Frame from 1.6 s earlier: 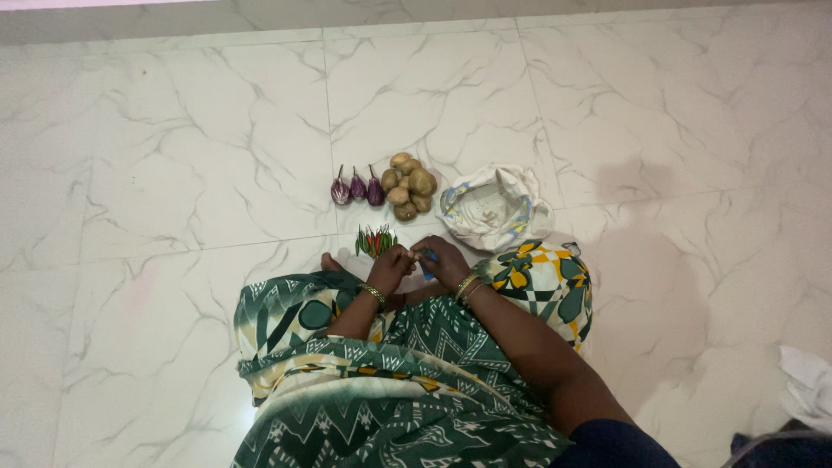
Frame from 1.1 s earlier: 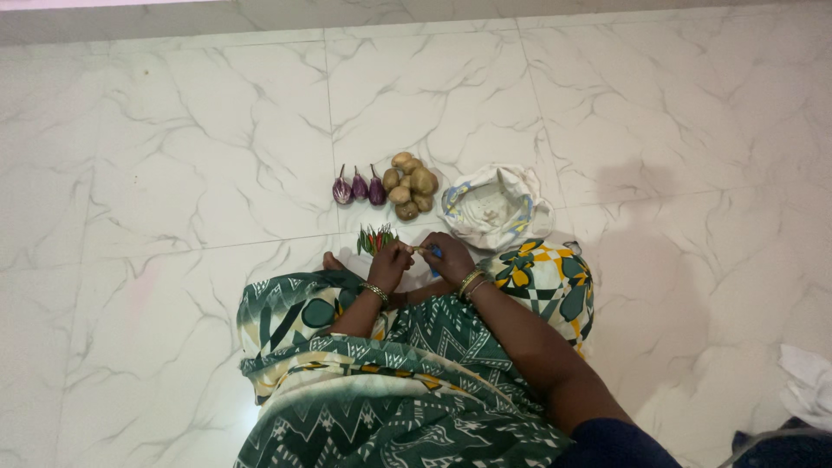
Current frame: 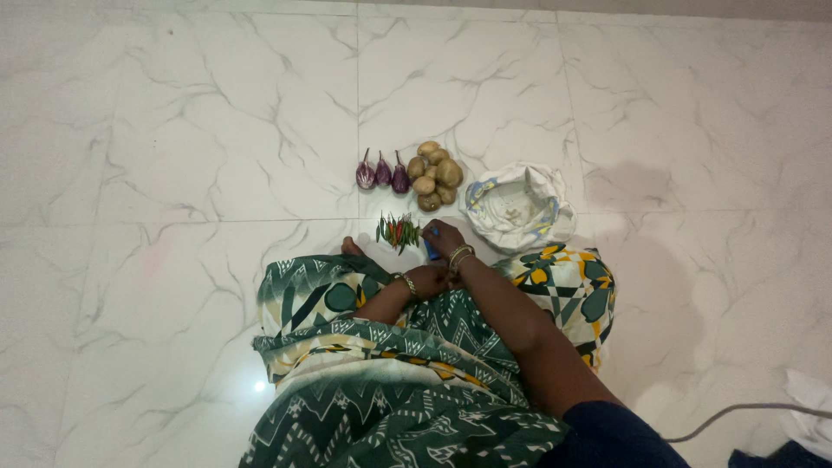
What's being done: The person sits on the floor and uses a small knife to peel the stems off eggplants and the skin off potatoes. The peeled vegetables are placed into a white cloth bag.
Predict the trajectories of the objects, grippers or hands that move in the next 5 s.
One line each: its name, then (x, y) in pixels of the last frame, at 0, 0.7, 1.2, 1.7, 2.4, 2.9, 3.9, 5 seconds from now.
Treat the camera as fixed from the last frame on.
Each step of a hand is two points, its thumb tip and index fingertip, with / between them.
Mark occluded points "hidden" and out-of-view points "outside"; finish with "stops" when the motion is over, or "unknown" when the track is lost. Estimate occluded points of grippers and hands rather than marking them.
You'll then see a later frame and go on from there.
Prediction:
small blue cutter: (432, 244) (451, 238) (451, 220) (442, 225) (453, 193) (421, 207) (403, 250) (445, 216)
left hand: (451, 286)/(449, 280) (397, 200)/(395, 200) (426, 208)/(432, 185) (405, 189)/(444, 182) (399, 186)/(459, 187) (381, 181)/(438, 174) (371, 176)/(431, 156) (441, 217)/(440, 203)
right hand: (417, 231)/(424, 230) (450, 221)/(446, 213) (449, 222)/(449, 212) (454, 234)/(442, 224) (458, 199)/(456, 185) (429, 225)/(420, 214) (421, 276)/(410, 267) (512, 205)/(488, 190)

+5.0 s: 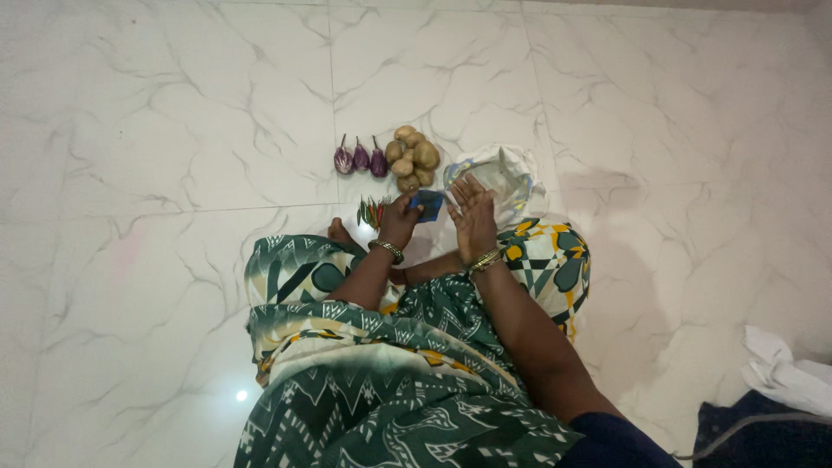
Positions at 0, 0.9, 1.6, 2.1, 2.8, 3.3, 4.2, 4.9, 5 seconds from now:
bunch of green and red chilies: (370, 213) (370, 213) (370, 213) (370, 213) (370, 213) (377, 214) (388, 216) (471, 177) (465, 177)
small blue cutter: (425, 205) (458, 211) (432, 211) (448, 200) (437, 239) stops
left hand: (420, 208)/(420, 194) (446, 212)/(454, 195) (429, 227)/(430, 207) (374, 187)/(420, 184) (302, 159)/(340, 150) (321, 150)/(378, 151) (341, 164)/(359, 166) (383, 215)/(376, 204) (384, 216)/(378, 205)
right hand: (490, 192)/(466, 179) (523, 172)/(490, 151) (445, 208)/(450, 207) (458, 202)/(457, 194) (432, 226)/(431, 207) (362, 223)/(371, 217) (395, 220)/(402, 210) (479, 193)/(479, 185) (470, 194)/(468, 186)

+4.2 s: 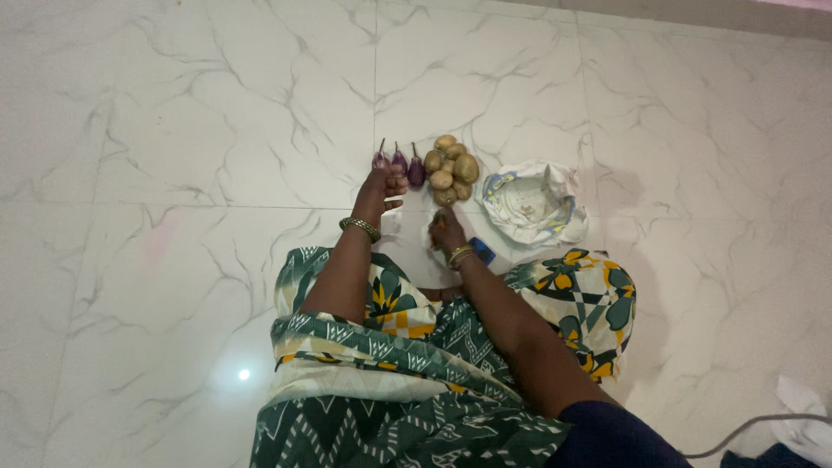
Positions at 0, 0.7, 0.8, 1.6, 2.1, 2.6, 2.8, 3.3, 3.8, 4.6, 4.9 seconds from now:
bunch of green and red chilies: (435, 231) (525, 197) (518, 197) (512, 197) (511, 203) (517, 208) stops
pale round potato: (441, 179) (441, 179) (441, 179) (441, 179) (441, 179) (441, 179) (441, 179) (441, 179) (441, 179) (439, 190) (477, 198)
large brown potato: (465, 169) (465, 169) (465, 169) (465, 169) (465, 169) (465, 169) (465, 169) (465, 169) (465, 169) (458, 177) (498, 188)
left hand: (383, 168)/(399, 171) (420, 223)/(412, 210) (421, 224)/(414, 211) (423, 239)/(416, 227) (422, 234)/(413, 222) (424, 232)/(415, 220) (423, 233)/(415, 221) (424, 233)/(414, 220) (424, 234)/(416, 221) (396, 197)/(380, 174) (395, 198)/(384, 181)
right hand: (428, 227)/(436, 216) (517, 205)/(517, 197) (507, 205)/(505, 197) (491, 210)/(502, 187) (503, 206)/(498, 190) (501, 220)/(504, 184) (500, 205)/(500, 188) (534, 198)/(531, 186) (515, 203)/(509, 194) (436, 206)/(442, 179) (477, 217)/(484, 189)

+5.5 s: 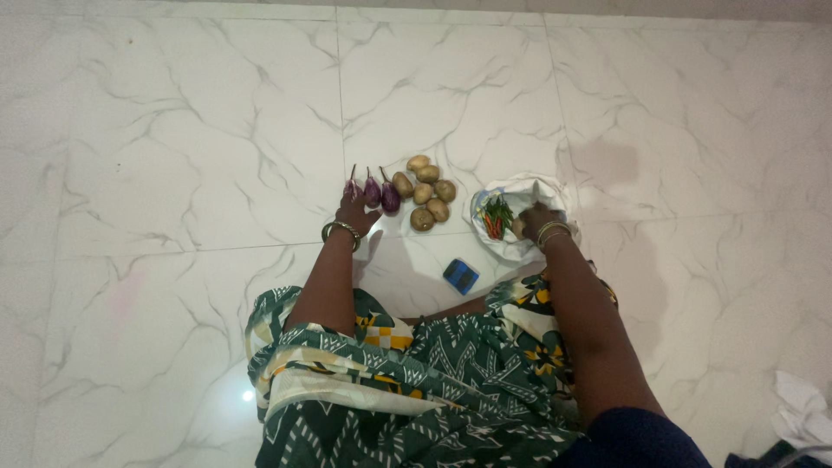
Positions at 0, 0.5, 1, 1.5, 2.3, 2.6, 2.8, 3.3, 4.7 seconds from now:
large brown potato: (509, 206) (537, 219) stops
handful of brown potatoes: (434, 208) (433, 208) (433, 215) (444, 214) (516, 198) stops
oval brown potato: (403, 185) (403, 185) (403, 185) (403, 185) (403, 185) (403, 185) (403, 185) (403, 185) (415, 215)
small brown potato: (428, 174) (428, 174) (428, 174) (428, 174) (428, 174) (428, 174) (428, 174) (428, 174) (417, 208)
small tan potato: (422, 194) (422, 194) (422, 194) (422, 194) (422, 194) (422, 194) (422, 194) (422, 194) (402, 222)
right hand: (523, 231)/(521, 215) (424, 220)/(436, 186) (423, 251)/(425, 224) (432, 243)/(433, 220) (514, 204)/(515, 182) (525, 195)/(525, 179) (525, 188)/(526, 185) (424, 225)/(429, 183) (421, 236)/(411, 216)

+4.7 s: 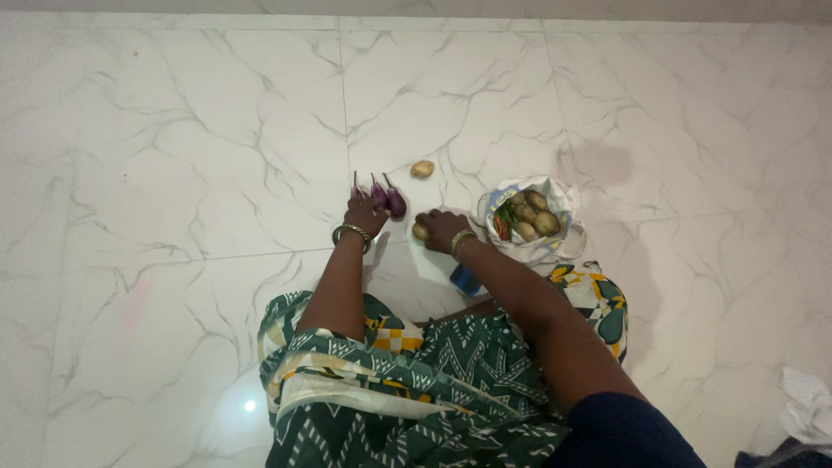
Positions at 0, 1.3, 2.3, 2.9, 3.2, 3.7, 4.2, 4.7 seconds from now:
white-striped purple eggplant: (358, 196) (358, 196) (358, 196) (358, 196) (354, 202) (377, 223) (468, 233) (503, 244)
small purple eggplant: (378, 196) (378, 196) (378, 196) (378, 196) (378, 196) (389, 220) (503, 217) (537, 220)
dark purple eggplant: (395, 203) (395, 203) (395, 203) (395, 203) (395, 203) (398, 227) (500, 226) (543, 218)
golden oval potato: (422, 169) (422, 169) (422, 169) (422, 169) (417, 172) (402, 205) hidden hidden
left hand: (389, 215)/(378, 205) (387, 213)/(377, 204) (383, 217)/(376, 209) (383, 214)/(369, 208) (374, 210)/(353, 197) (380, 214)/(371, 211) (465, 232)/(464, 214) (504, 239)/(498, 231)
right hand: (429, 242)/(419, 221) (568, 208)/(578, 196) (503, 209)/(510, 186) (463, 205)/(461, 179) (421, 195)/(418, 162) (383, 228)/(388, 201) (493, 230)/(489, 210) (532, 214)/(543, 183)

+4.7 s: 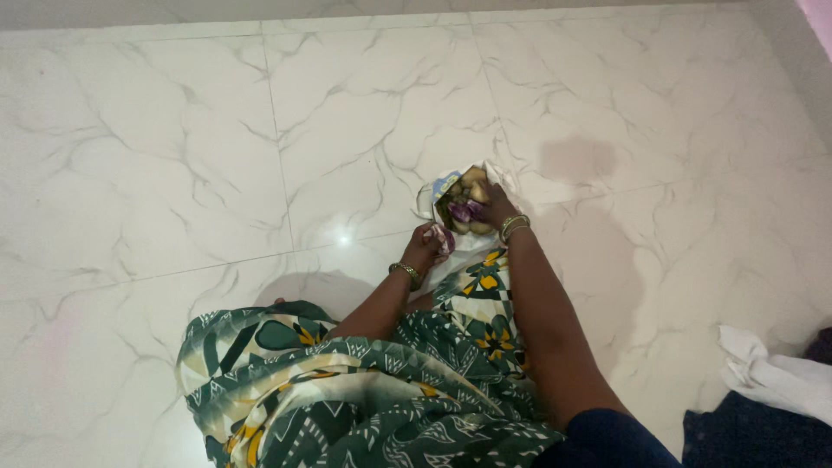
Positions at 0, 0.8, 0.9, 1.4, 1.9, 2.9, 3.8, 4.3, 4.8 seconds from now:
white-striped purple eggplant: (442, 239) (454, 221) (466, 219) (477, 235) (471, 238) stops
small purple eggplant: (460, 212) (472, 210) (472, 210) (472, 210) (460, 214) (446, 215) (445, 214) stops
left hand: (444, 234)/(439, 227) (455, 228)/(446, 206) (471, 224)/(457, 195) (478, 255)/(477, 224) (446, 268)/(445, 248) outside outside outside outside
right hand: (469, 206)/(477, 175) (512, 196)/(511, 198) (506, 201)/(506, 205) (495, 203)/(503, 196) (463, 225)/(463, 225) (454, 224)/(450, 217) stops

